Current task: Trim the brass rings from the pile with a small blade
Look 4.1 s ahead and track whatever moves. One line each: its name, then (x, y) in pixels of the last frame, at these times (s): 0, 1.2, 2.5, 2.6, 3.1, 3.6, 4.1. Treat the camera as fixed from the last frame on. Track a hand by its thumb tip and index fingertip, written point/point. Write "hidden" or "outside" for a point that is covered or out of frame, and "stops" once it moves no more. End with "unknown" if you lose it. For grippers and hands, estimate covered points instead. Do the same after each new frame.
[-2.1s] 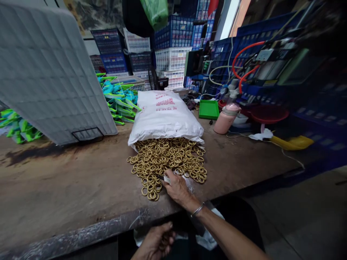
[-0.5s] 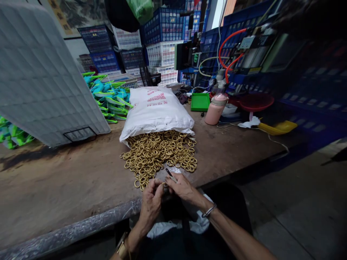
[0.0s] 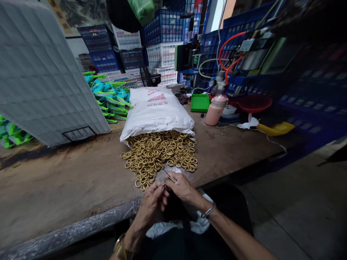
small blade with white handle: (171, 177) (164, 179) (170, 173) (170, 174) (167, 179) (170, 181) (163, 188)
brass ring: hidden hidden (161, 183) (162, 186) (158, 183) (160, 184) (154, 188)
left hand: (164, 185)/(166, 190) (158, 188)/(158, 194) (158, 186)/(161, 178) (158, 187)/(163, 182) (159, 187)/(163, 189) (159, 184)/(161, 191) (159, 186)/(158, 192)
right hand: (166, 180)/(169, 185) (172, 185)/(167, 181) (162, 182)/(164, 185) (163, 185)/(164, 186) (160, 182)/(165, 189) (166, 182)/(166, 188) (170, 192)/(165, 189)

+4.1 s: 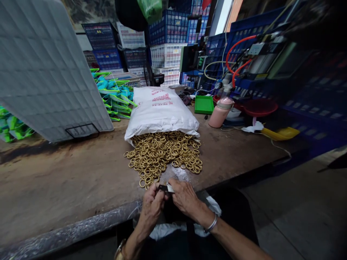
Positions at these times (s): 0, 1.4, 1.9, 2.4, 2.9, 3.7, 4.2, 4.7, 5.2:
small blade with white handle: (168, 188) (162, 190) (163, 179) (169, 170) (169, 169) (176, 175) (173, 180) (169, 187) (168, 180)
left hand: (165, 187)/(164, 193) (159, 189)/(158, 194) (158, 195)/(161, 200) (155, 192)/(156, 190) (153, 186)/(153, 192) (170, 191)/(171, 189) (167, 187)/(167, 195) (164, 185)/(164, 192) (166, 191)/(165, 201)
right hand: (175, 193)/(170, 190) (171, 196)/(162, 192) (173, 182)/(167, 179) (173, 172)/(172, 170) (172, 171)/(172, 168) (169, 183)/(170, 186) (168, 182)/(172, 189) (174, 190)/(170, 191) (177, 185)/(171, 182)

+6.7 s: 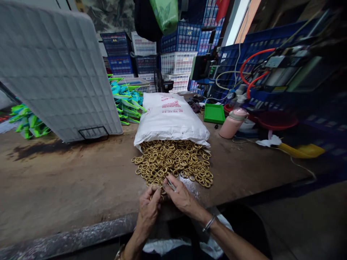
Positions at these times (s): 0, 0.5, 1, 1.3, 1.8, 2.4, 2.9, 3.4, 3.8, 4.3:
small blade with white handle: (171, 184) (175, 188) (177, 187) (169, 199) (176, 187) (160, 174) (164, 181) (171, 190) (175, 186) (177, 185)
brass ring: (163, 191) (167, 193) (167, 197) (165, 199) (166, 204) hidden hidden hidden hidden hidden
left hand: (162, 188)/(162, 193) (167, 194)/(168, 201) (164, 196)/(164, 203) (163, 198)/(163, 200) (164, 203)/(163, 209) (153, 201)/(153, 197) (153, 186)/(154, 188) (161, 187)/(160, 192) (169, 191)/(168, 197) (167, 192)/(167, 200)
right hand: (164, 184)/(165, 188) (167, 188)/(169, 196) (170, 189)/(169, 197) (177, 206)/(169, 199) (183, 194)/(177, 190) (165, 177)/(164, 174) (165, 184)/(163, 185) (166, 190)/(165, 194) (167, 186)/(171, 193) (171, 186)/(170, 193)

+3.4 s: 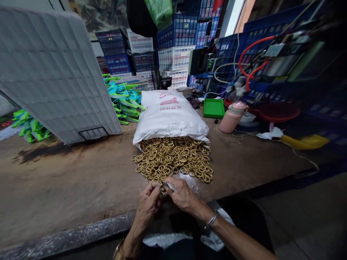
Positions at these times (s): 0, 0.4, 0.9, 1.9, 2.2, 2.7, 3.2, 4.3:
small blade with white handle: (171, 186) (175, 183) (176, 182) (172, 178) (158, 171) (156, 172) (154, 173) (169, 175)
bunch of brass rings: hidden hidden hidden hidden (146, 208) (142, 201) (141, 200) hidden
left hand: (160, 184)/(160, 189) (168, 187)/(167, 193) (166, 189)/(166, 196) (161, 192)/(161, 200) (148, 191)/(151, 194) (143, 188)/(145, 191) (143, 187)/(145, 187) (165, 182)/(164, 184)
right hand: (166, 187)/(165, 190) (166, 183)/(171, 190) (170, 182)/(170, 189) (180, 183)/(175, 180) (163, 175)/(161, 173) (163, 175)/(160, 172) (159, 176)/(158, 174) (161, 176)/(163, 182)

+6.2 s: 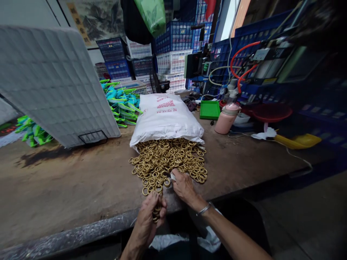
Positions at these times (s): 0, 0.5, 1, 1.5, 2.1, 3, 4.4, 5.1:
small blade with white handle: (172, 176) (165, 173) (170, 186) (172, 186) (173, 187) (172, 180) (170, 189) (169, 189)
bunch of brass rings: (157, 211) (150, 205) hidden hidden hidden (154, 209) hidden hidden
left hand: (157, 193)/(162, 202) (151, 192)/(155, 190) (158, 185)/(159, 188) (163, 190)/(164, 195) (161, 191)/(161, 197) (155, 193)/(157, 200) (158, 190)/(159, 197) (161, 194)/(163, 198)
right hand: (177, 181)/(172, 178) (171, 177)/(167, 173) (168, 188)/(165, 185) (164, 185)/(168, 193) (170, 188)/(171, 193) (175, 184)/(173, 181) (163, 189)/(162, 192) (161, 188)/(164, 195)

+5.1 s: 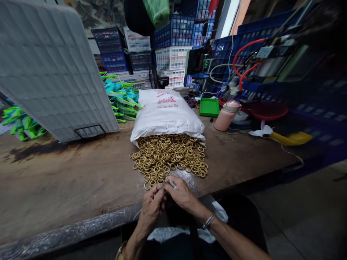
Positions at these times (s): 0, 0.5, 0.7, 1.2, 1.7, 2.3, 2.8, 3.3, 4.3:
small blade with white handle: (171, 183) (172, 182) (174, 183) (167, 190) (166, 190) (168, 177) (174, 175) (173, 177) (173, 186)
left hand: (164, 188)/(166, 192) (162, 189)/(163, 196) (161, 189)/(161, 194) (162, 189)/(162, 195) (162, 192)/(162, 198) (155, 188)/(159, 193) (156, 189)/(156, 191) unknown
right hand: (164, 183)/(167, 189) (165, 181)/(167, 189) (168, 181)/(169, 189) (176, 198)/(168, 192) (174, 197)/(166, 194) (172, 178)/(171, 175) (174, 178)/(173, 178) (167, 189)/(168, 188) (170, 187)/(172, 193)

